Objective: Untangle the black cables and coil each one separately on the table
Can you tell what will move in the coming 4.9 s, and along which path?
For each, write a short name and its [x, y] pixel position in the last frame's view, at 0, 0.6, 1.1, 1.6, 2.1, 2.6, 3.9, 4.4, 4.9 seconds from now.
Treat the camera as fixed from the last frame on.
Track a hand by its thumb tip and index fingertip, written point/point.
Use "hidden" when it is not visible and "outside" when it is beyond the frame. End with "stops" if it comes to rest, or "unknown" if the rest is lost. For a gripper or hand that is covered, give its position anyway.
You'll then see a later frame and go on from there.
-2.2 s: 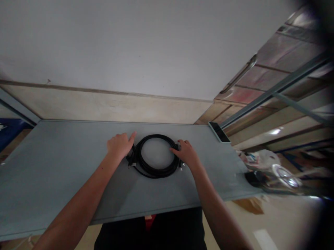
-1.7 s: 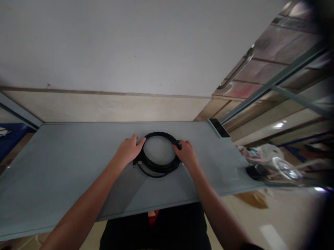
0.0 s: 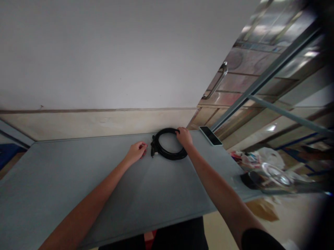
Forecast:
single black cable: hidden [174, 140] [176, 135] [165, 143] [135, 157] [135, 158] [145, 154] [134, 167] [127, 158]
left hand: [147, 145]/[148, 146] [142, 149]/[144, 148] [143, 148]/[145, 149] [127, 133]/[146, 136] [120, 144]/[124, 143] [119, 147]/[121, 144] [108, 152]/[114, 146] [124, 148]/[128, 146] [91, 146]/[93, 144]
right hand: [177, 131]/[176, 131] [179, 127]/[178, 127] [186, 115]/[184, 114] [184, 118]/[178, 118] [150, 141]/[148, 139] [150, 142]/[148, 139] [163, 140]/[162, 137] [143, 150]/[138, 146] [154, 145]/[149, 141]

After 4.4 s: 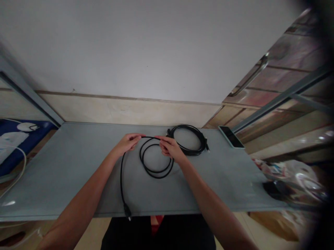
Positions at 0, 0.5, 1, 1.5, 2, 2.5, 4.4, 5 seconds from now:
single black cable: [150, 156] [143, 146] [141, 143] [139, 150] [141, 146] [142, 143] [142, 157] [145, 156]
left hand: [142, 137]/[145, 136] [112, 131]/[113, 130] [112, 130]/[115, 129] [123, 128]/[121, 121] [125, 127]/[126, 122] [109, 124]/[111, 125] [127, 131]/[129, 135] [131, 134]/[133, 133]
right hand: [160, 141]/[155, 137] [172, 138]/[167, 133] [172, 134]/[168, 130] [163, 143]/[157, 136] [170, 134]/[165, 132] [176, 137]/[172, 134] [181, 135]/[178, 131] [180, 134]/[177, 133]

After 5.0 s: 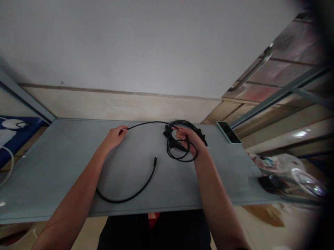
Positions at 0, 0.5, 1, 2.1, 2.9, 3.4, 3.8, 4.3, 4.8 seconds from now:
single black cable: [142, 153] [139, 154] [137, 155] [137, 154] [138, 151] [142, 142] [144, 138] [141, 148] [145, 148]
left hand: [127, 131]/[129, 129] [129, 131]/[130, 131] [128, 131]/[130, 131] [129, 132]/[130, 132] [115, 124]/[117, 122] unknown
right hand: [178, 130]/[175, 129] [168, 138]/[170, 139] [166, 143]/[169, 137] [175, 136]/[175, 133] [178, 128]/[180, 134] [196, 124]/[194, 128] [208, 123]/[196, 116] [181, 127]/[177, 125] [169, 135]/[164, 134]

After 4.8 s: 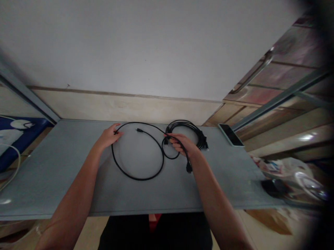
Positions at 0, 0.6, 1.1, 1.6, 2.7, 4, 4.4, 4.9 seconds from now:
single black cable: [146, 149] [142, 162] [141, 162] [136, 157] [141, 144] [135, 154] [132, 155] [132, 159]
left hand: [123, 133]/[121, 125] [127, 135]/[127, 129] [130, 131]/[130, 132] [119, 129]/[119, 131] unknown
right hand: [170, 137]/[166, 136] [170, 149]/[164, 149] [169, 138]/[164, 137] [175, 137]/[169, 134] [197, 127]/[193, 123] [177, 141]/[170, 138] [178, 135]/[176, 133] [173, 144]/[171, 145]

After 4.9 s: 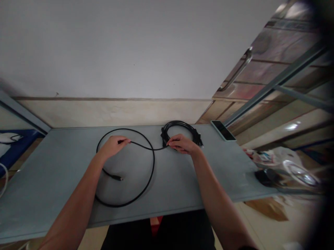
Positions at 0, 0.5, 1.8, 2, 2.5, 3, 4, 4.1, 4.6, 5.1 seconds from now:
single black cable: [129, 163] [123, 159] [130, 153] [130, 153] [132, 150] [135, 151] [143, 141] [143, 142] [139, 144] [138, 153]
left hand: [131, 141]/[131, 144] [138, 143]/[137, 146] [133, 141]/[133, 145] [130, 139]/[131, 142] [124, 135]/[126, 135] [134, 137]/[135, 141] [137, 141]/[138, 141] [138, 142]/[140, 141] [136, 136]/[136, 140] [134, 138]/[136, 142]
right hand: [168, 144]/[167, 145] [160, 143]/[156, 138] [195, 121]/[191, 124] [193, 121]/[188, 125] [172, 133]/[168, 133] [170, 129]/[168, 134] [174, 127]/[176, 129] [170, 131]/[171, 131] [157, 141]/[155, 145] [160, 136]/[159, 137]

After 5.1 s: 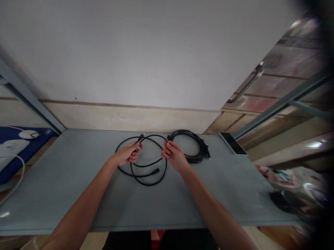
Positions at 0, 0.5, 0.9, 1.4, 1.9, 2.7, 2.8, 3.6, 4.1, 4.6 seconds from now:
single black cable: [144, 159] [143, 161] [144, 170] [147, 165] [149, 161] [148, 170] [148, 173] [152, 165] [151, 174] [154, 169]
left hand: [140, 144]/[142, 148] [143, 147]/[143, 152] [149, 156]/[147, 160] [146, 149]/[147, 152] [142, 143]/[142, 149] [145, 147]/[145, 152] [147, 149]/[145, 155] [141, 145]/[143, 143] [145, 150]/[147, 148] [145, 148]/[146, 149]
right hand: [166, 144]/[165, 145] [161, 147]/[159, 143] [153, 157]/[151, 144] [163, 146]/[159, 144] [161, 149]/[157, 146] [158, 154]/[152, 150] [157, 155]/[151, 150] [168, 142]/[166, 144] [157, 151]/[154, 152] [169, 141]/[167, 145]

